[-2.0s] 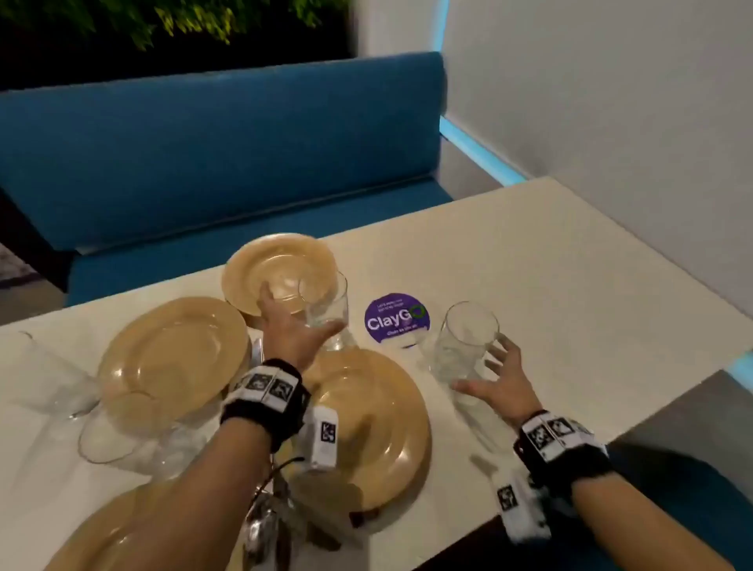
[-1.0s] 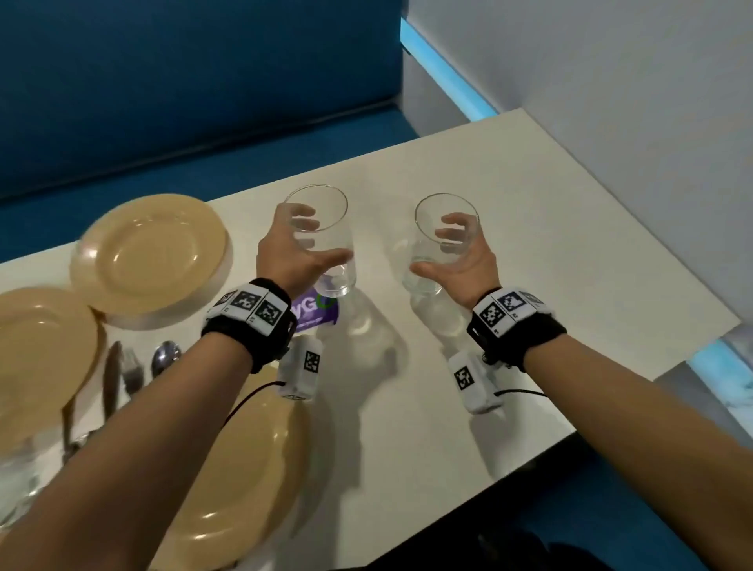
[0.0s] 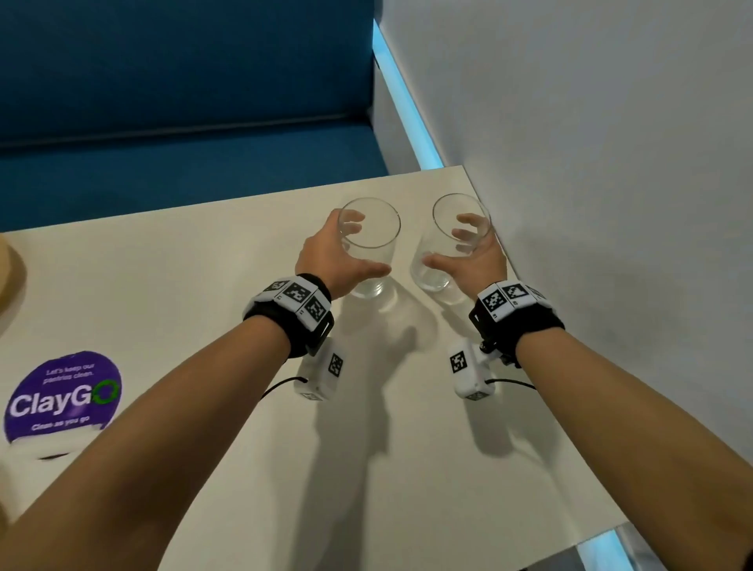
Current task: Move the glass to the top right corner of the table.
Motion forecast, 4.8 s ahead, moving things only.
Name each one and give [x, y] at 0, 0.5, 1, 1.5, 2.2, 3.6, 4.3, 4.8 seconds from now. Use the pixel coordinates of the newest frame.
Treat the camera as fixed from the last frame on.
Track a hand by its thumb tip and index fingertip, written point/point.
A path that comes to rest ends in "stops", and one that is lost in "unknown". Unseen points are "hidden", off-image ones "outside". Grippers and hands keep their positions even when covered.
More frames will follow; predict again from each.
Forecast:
clear drinking glass: [369, 245] [391, 228] stops
clear drinking glass: [449, 241] [444, 219] stops
clear drinking glass: outside outside outside outside outside outside [147, 300] [392, 299]
clear drinking glass: outside outside outside outside outside outside [233, 345] [473, 310]
left hand: [391, 266]/[362, 220] [412, 249]/[374, 209] [410, 246]/[374, 205] [347, 287]/[308, 244] outside outside [137, 344]/[94, 272] [421, 328]/[387, 274]
right hand: [424, 258]/[455, 222] [424, 242]/[451, 202] [421, 239]/[449, 199] [386, 320]/[413, 290] outside outside [209, 344]/[274, 296] [441, 315]/[482, 276]

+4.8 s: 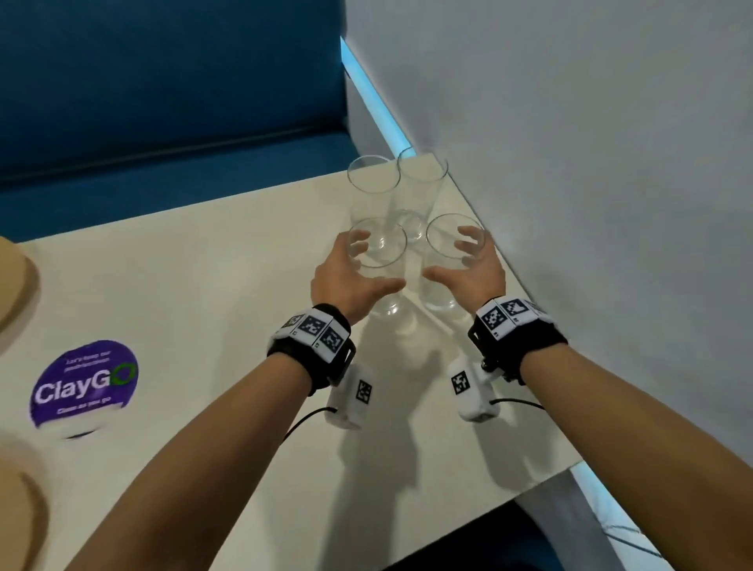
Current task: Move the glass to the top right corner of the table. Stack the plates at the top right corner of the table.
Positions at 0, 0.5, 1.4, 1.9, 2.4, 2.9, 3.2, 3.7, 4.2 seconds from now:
clear drinking glass: [380, 265] [395, 244] stops
clear drinking glass: [451, 259] [448, 238] [438, 231] stops
tan plate: [14, 518] [14, 518] [14, 518] [14, 518] outside outside outside outside outside
left hand: [407, 279]/[372, 236] [422, 264]/[373, 227] [351, 277]/[302, 244] outside outside outside outside outside outside
right hand: [424, 270]/[457, 233] [428, 256]/[462, 214] [387, 292]/[421, 268] outside outside outside outside outside outside

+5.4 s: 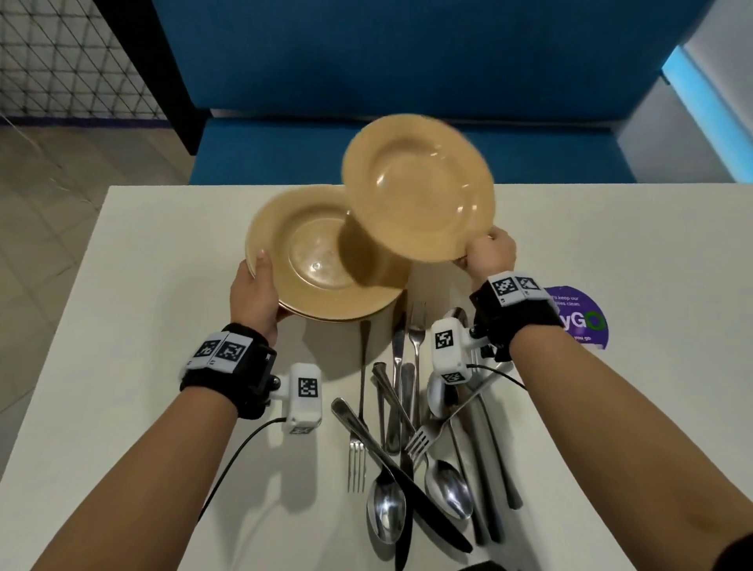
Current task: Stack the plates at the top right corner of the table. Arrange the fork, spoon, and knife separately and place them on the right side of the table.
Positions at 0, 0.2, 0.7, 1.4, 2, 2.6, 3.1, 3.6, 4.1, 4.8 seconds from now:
tan plate: [327, 252] [365, 256] hidden hidden hidden hidden hidden hidden hidden hidden
tan plate: [419, 188] [378, 259] [611, 280] outside outside outside outside hidden hidden hidden
metal fork: [447, 421] [447, 421] [447, 421] [447, 421] [447, 421] [447, 421] [447, 421] [444, 423] [463, 367] [414, 368]
metal fork: [499, 453] [499, 453] [499, 453] [499, 453] [499, 453] [499, 453] [499, 453] [499, 453] [499, 453] [492, 435]
left hand: [260, 247]/[271, 246] [307, 248]/[312, 249] [538, 269]/[514, 266] outside outside outside [606, 350]/[578, 332] [435, 393]/[427, 379] [445, 355]/[432, 371] [422, 368]/[438, 364]
right hand: [469, 245]/[469, 230] [451, 265]/[444, 241] [673, 277]/[667, 248] outside outside outside [671, 352]/[656, 324] [471, 404]/[461, 397] [503, 378]/[493, 374] [477, 430]/[494, 423]

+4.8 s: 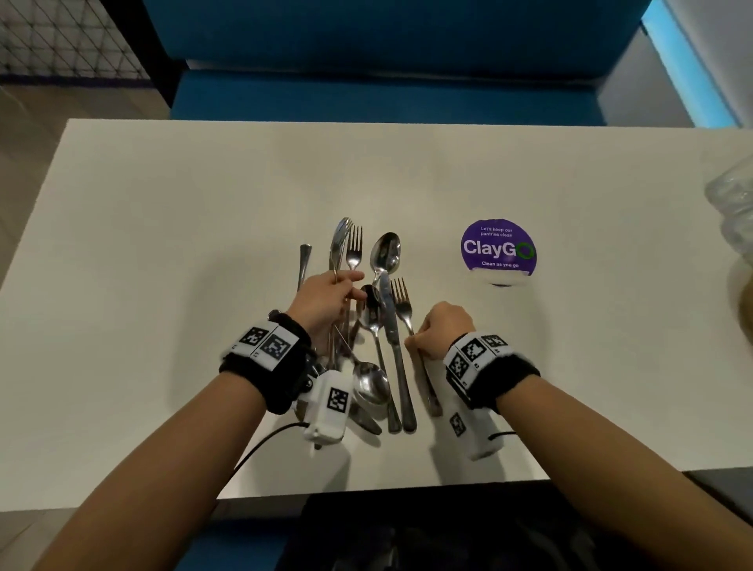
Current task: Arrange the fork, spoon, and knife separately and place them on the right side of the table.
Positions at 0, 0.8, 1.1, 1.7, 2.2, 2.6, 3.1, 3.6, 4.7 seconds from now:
metal fork: [338, 277] [311, 252] [284, 246] [282, 240] [294, 225] [301, 224] [321, 238] [365, 257] [336, 254]
metal fork: [415, 345] [321, 247] [289, 247] [286, 242] [298, 227] [307, 225] [330, 238] [370, 258] [341, 254]
metal fork: [354, 271] [354, 271] [351, 271] [356, 242] [307, 229] [316, 227] [340, 238] [376, 259] [349, 256]
metal fork: [302, 268] [302, 268] [302, 268] [302, 268] [302, 268] [302, 268] [302, 268] hidden [253, 292]
metal table knife: [355, 412] [355, 412] [355, 412] [355, 412] [355, 412] [355, 412] [315, 359] [355, 339] [342, 370]
left hand: [346, 278]/[364, 277] [313, 240]/[345, 269] [300, 239]/[304, 265] [299, 240]/[311, 265] [291, 220]/[333, 244] [280, 218]/[319, 260] [279, 322]/[285, 316] [342, 271]/[338, 261] [229, 282]/[233, 282]
right hand: [404, 342]/[421, 338] [318, 261]/[323, 261] [339, 274]/[359, 277] [350, 245]/[353, 248] [302, 245]/[310, 240] [311, 213]/[297, 236] [335, 227]/[324, 248] [368, 249]/[359, 273] [342, 248]/[331, 267]

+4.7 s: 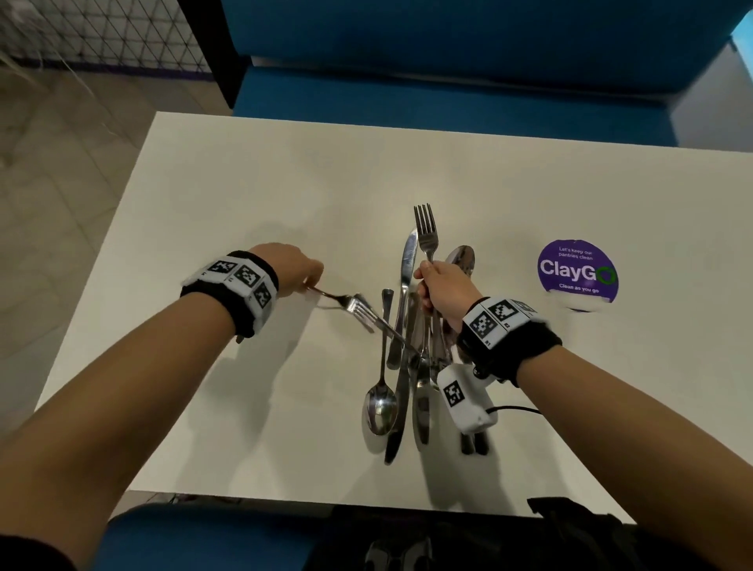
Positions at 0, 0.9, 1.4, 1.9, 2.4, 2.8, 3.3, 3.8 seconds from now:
metal fork: [431, 268] [441, 247] [572, 241] outside outside outside outside outside
metal fork: [431, 268] [439, 250] [540, 246] [733, 270] outside outside outside outside
metal fork: [431, 268] [439, 250] [539, 246] [728, 270] outside [747, 262] outside outside
metal fork: [329, 297] [442, 248] [622, 235] outside outside outside outside outside
left hand: [306, 284]/[308, 284] [428, 264]/[430, 276] [526, 243]/[522, 279] [730, 275]/[745, 298] outside outside/[735, 265] outside outside
right hand: [423, 260]/[413, 279] [444, 241]/[429, 246] [543, 233]/[529, 247] [729, 253]/[689, 269] outside outside/[718, 253] outside outside

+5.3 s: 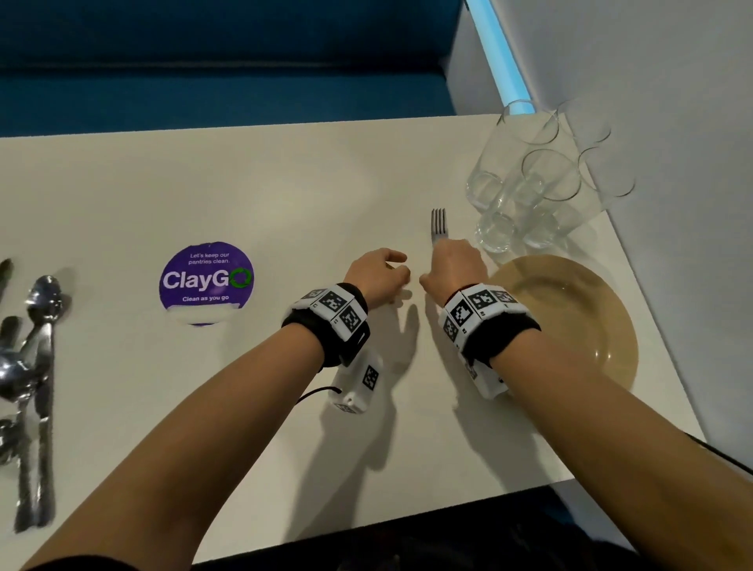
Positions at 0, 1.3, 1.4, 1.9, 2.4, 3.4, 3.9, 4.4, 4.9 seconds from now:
metal fork: [441, 259] [350, 273] [350, 273] [350, 273] [350, 273] [350, 273] [350, 273] [350, 273] hidden
metal fork: [441, 259] hidden hidden hidden hidden [345, 279] [345, 279] [345, 279] hidden
metal fork: [441, 259] hidden hidden hidden hidden [345, 279] [345, 279] [345, 279] hidden
metal fork: [441, 259] hidden hidden hidden hidden [345, 279] [345, 279] [345, 279] hidden
metal spoon: [40, 312] [40, 312] [40, 312] [40, 312] [40, 312] [54, 352] [40, 351] outside outside
metal spoon: [18, 418] [15, 423] [17, 423] [13, 423] [24, 398] outside outside outside outside
left hand: [406, 271]/[406, 260] outside outside outside outside outside outside outside outside
right hand: [430, 270]/[437, 258] [17, 406]/[40, 398] [18, 408]/[44, 397] [26, 409]/[30, 413] [24, 389]/[38, 391] [17, 363]/[46, 365] [10, 367]/[13, 378] outside outside

